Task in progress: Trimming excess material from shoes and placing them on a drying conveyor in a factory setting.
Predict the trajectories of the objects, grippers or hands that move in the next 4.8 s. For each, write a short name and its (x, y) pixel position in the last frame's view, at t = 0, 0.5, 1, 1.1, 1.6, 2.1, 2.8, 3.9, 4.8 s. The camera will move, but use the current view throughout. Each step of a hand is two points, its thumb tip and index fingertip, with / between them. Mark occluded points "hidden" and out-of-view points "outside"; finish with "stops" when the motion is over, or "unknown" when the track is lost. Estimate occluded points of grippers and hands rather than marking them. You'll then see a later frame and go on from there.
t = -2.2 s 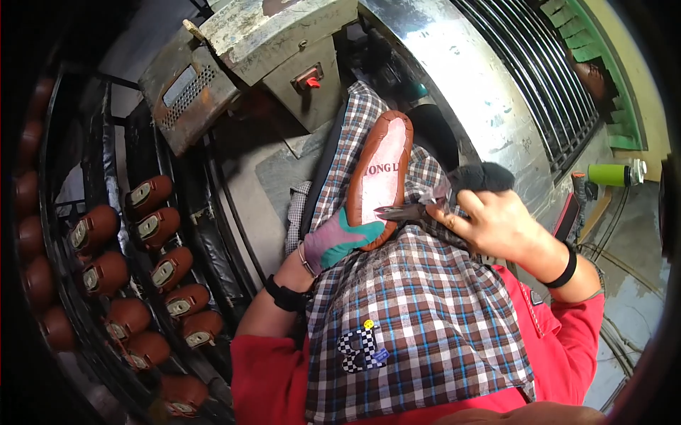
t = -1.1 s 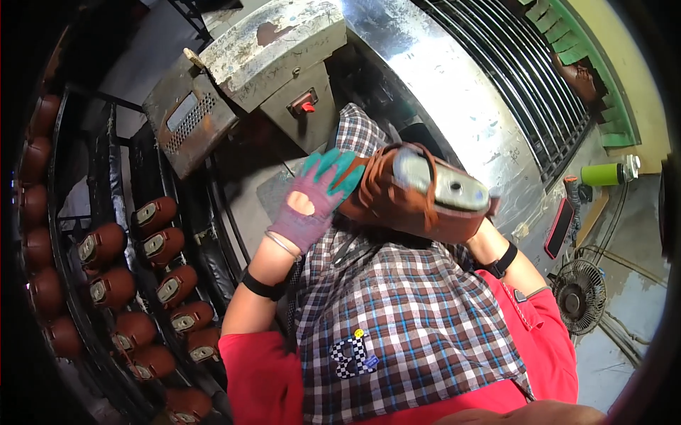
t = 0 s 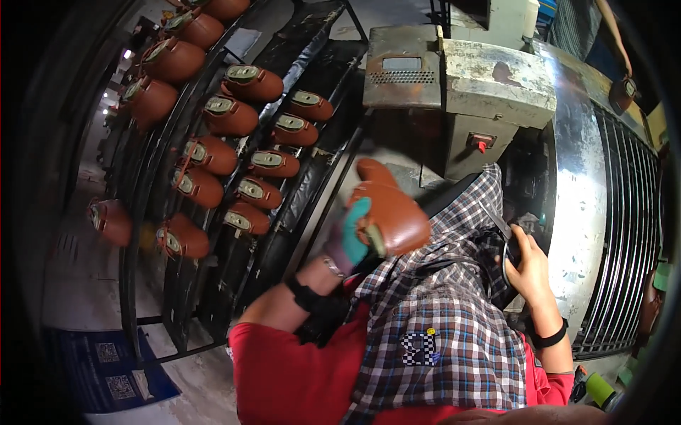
black-handled scissors: (504, 236) (513, 248) (501, 267) (504, 266) (548, 259) (566, 310) (569, 328) (539, 358) (560, 268)
brown leather shoe on last: (388, 210) (272, 252) (235, 264) (238, 260) hidden hidden hidden hidden (255, 261)
left hand: (364, 203)/(378, 197) (252, 245)/(261, 246) (227, 237)/(224, 245) (220, 241)/(219, 248) (259, 208)/(263, 210) (453, 140)/(451, 130) (593, 224)/(604, 206) (643, 283)/(646, 266) (496, 161)/(522, 205)
right hand: (503, 260)/(514, 227) (513, 272)/(522, 238) (506, 289)/(520, 257) (502, 290)/(515, 257) (539, 286)/(558, 265) (551, 330)/(574, 317) (556, 341)/(574, 333) (520, 355)/(546, 348) (554, 297)/(573, 268)

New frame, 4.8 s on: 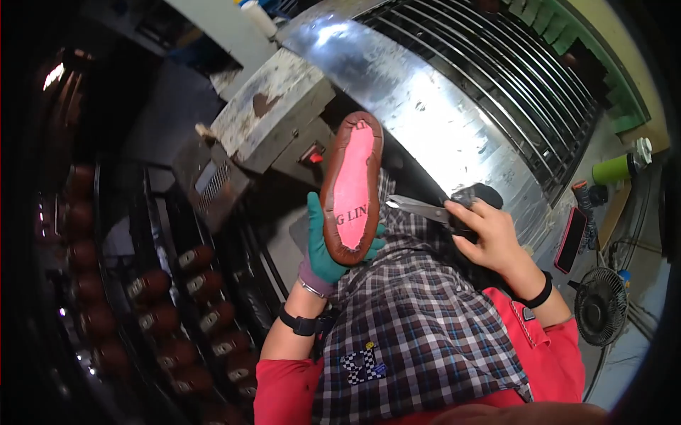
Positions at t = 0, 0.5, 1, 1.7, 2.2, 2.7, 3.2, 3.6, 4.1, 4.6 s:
black-handled scissors: (438, 215) (400, 253) (390, 258) (387, 260) (389, 264) (383, 260) (387, 266) (389, 265) (382, 256) (390, 258)
brown leather shoe on last: (352, 188) (359, 241) (361, 245) (361, 246) (365, 246) (356, 245) (362, 244) (356, 245) stops
left hand: (303, 199)/(361, 199) (323, 246)/(365, 244) (326, 246)/(367, 245) (328, 246)/(365, 242) (334, 247)/(368, 242) (322, 245)/(362, 241) (328, 244)/(365, 241) (319, 245)/(361, 240) stops
right hand: (459, 237)/(450, 204) (431, 265)/(409, 245) (424, 261)/(400, 250) (422, 264)/(396, 251) (428, 272)/(399, 259) (401, 273)/(385, 250) (427, 269)/(391, 259) (419, 274)/(396, 256) (406, 269)/(388, 245) (401, 269)/(391, 250)

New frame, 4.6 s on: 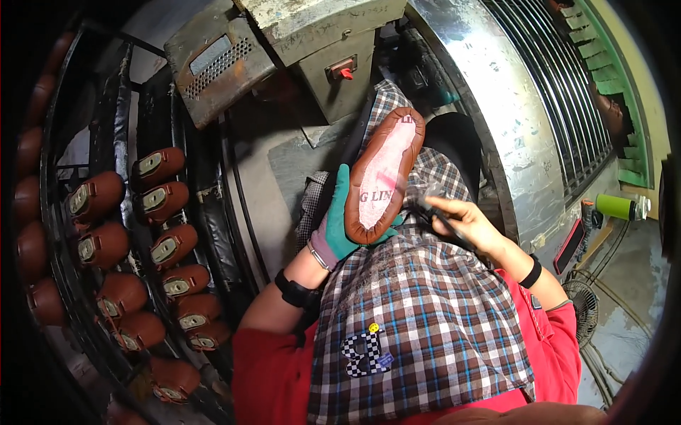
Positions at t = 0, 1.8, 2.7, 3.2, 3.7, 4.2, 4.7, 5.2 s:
black-handled scissors: (424, 204) (439, 165) (413, 171) (420, 179) (454, 171) (542, 191) (542, 213) (528, 239)
brown leather shoe on last: (384, 175) (396, 192) (221, 201) (47, 198) (94, 116) stops
left hand: (335, 166)/(386, 169) (369, 179)/(370, 157) (212, 215)/(206, 195) (79, 134)/(81, 160) (128, 108)/(122, 113) (430, 21)/(431, 3) (572, 114)/(573, 86) (596, 116)/(606, 92)
right hand: (436, 220)/(424, 195) (441, 181)/(431, 160) (410, 185)/(407, 155) (426, 193)/(424, 166) (463, 196)/(470, 164) (537, 211)/(549, 192) (535, 231)/(550, 213) (514, 247)/(528, 225)

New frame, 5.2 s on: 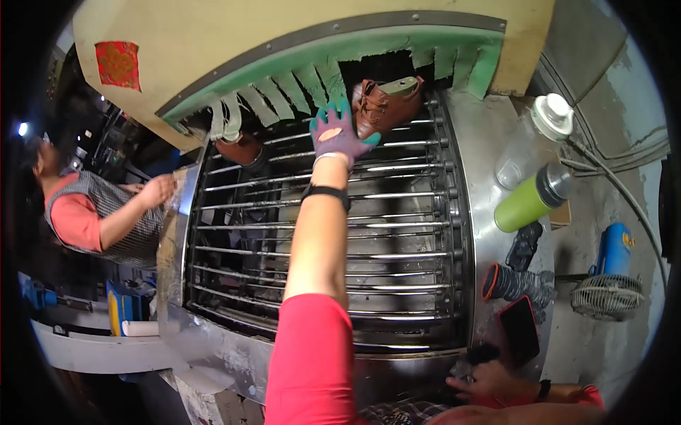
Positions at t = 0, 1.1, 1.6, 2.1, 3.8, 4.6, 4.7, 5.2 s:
black-handled scissors: (464, 377) (423, 374) outside outside outside outside outside (352, 424)
brown leather shoe on last: (383, 106) outside outside outside outside stops
left hand: (378, 143)/(342, 103) outside/(311, 422) outside outside outside outside outside outside
right hand: (457, 397)/(444, 385) (446, 384)/(427, 372) outside outside outside outside outside outside/(353, 419)

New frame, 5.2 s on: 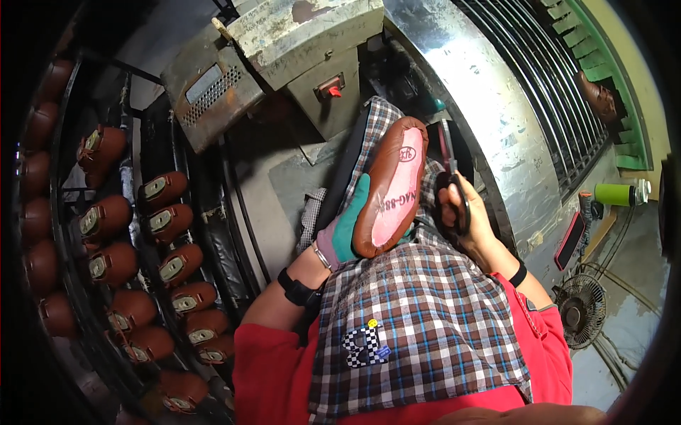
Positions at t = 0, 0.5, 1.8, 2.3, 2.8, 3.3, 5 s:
black-handled scissors: (451, 170) (425, 179) (443, 196) (432, 192) (524, 175) (528, 219) (489, 189)
brown leather shoe on last: (392, 187) (395, 201) (113, 90) (106, 95) (110, 90) stops
brown leather shoe on last: (598, 99) (598, 99) (598, 99) (598, 99) (598, 99) (598, 99) (452, 133)
left hand: (365, 179)/(399, 181) (359, 197)/(361, 165) (104, 79)/(93, 103) (122, 91)/(115, 102) (371, 5)/outside (561, 103)/(566, 73) (423, 178)/(420, 162)
right hand: (450, 188)/(445, 169) (427, 196)/(421, 179) (441, 208)/(442, 182) (435, 207)/(432, 176) (524, 199)/(535, 176) (521, 239)/(537, 220) (496, 218)/(503, 181)

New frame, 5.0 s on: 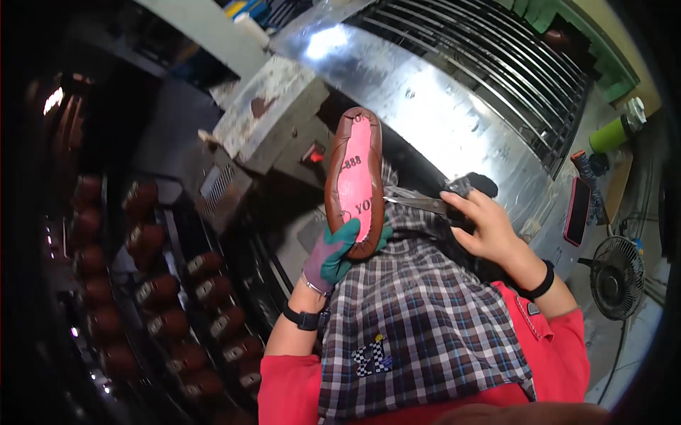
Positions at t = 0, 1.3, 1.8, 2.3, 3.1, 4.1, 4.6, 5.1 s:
black-handled scissors: (437, 207) (405, 250) (402, 249) (399, 246) (417, 207) (397, 223) (436, 210) (419, 223)
brown leather shoe on last: (355, 182) (353, 227) (364, 228) (359, 225) (381, 233) (199, 261) (201, 244) (202, 245)
left hand: (354, 222)/(367, 206) (360, 265)/(375, 242) (366, 270)/(378, 249) (367, 264)/(378, 244) (352, 230)/(345, 207) (198, 265)/(195, 256) (188, 237)/(196, 237) (193, 231)/(199, 244)
right hand: (457, 230)/(447, 195) (436, 259)/(411, 239) (444, 251)/(409, 237) (421, 262)/(400, 238) (415, 218)/(410, 210) (400, 237)/(395, 213) (439, 229)/(442, 206) (425, 238)/(420, 211)

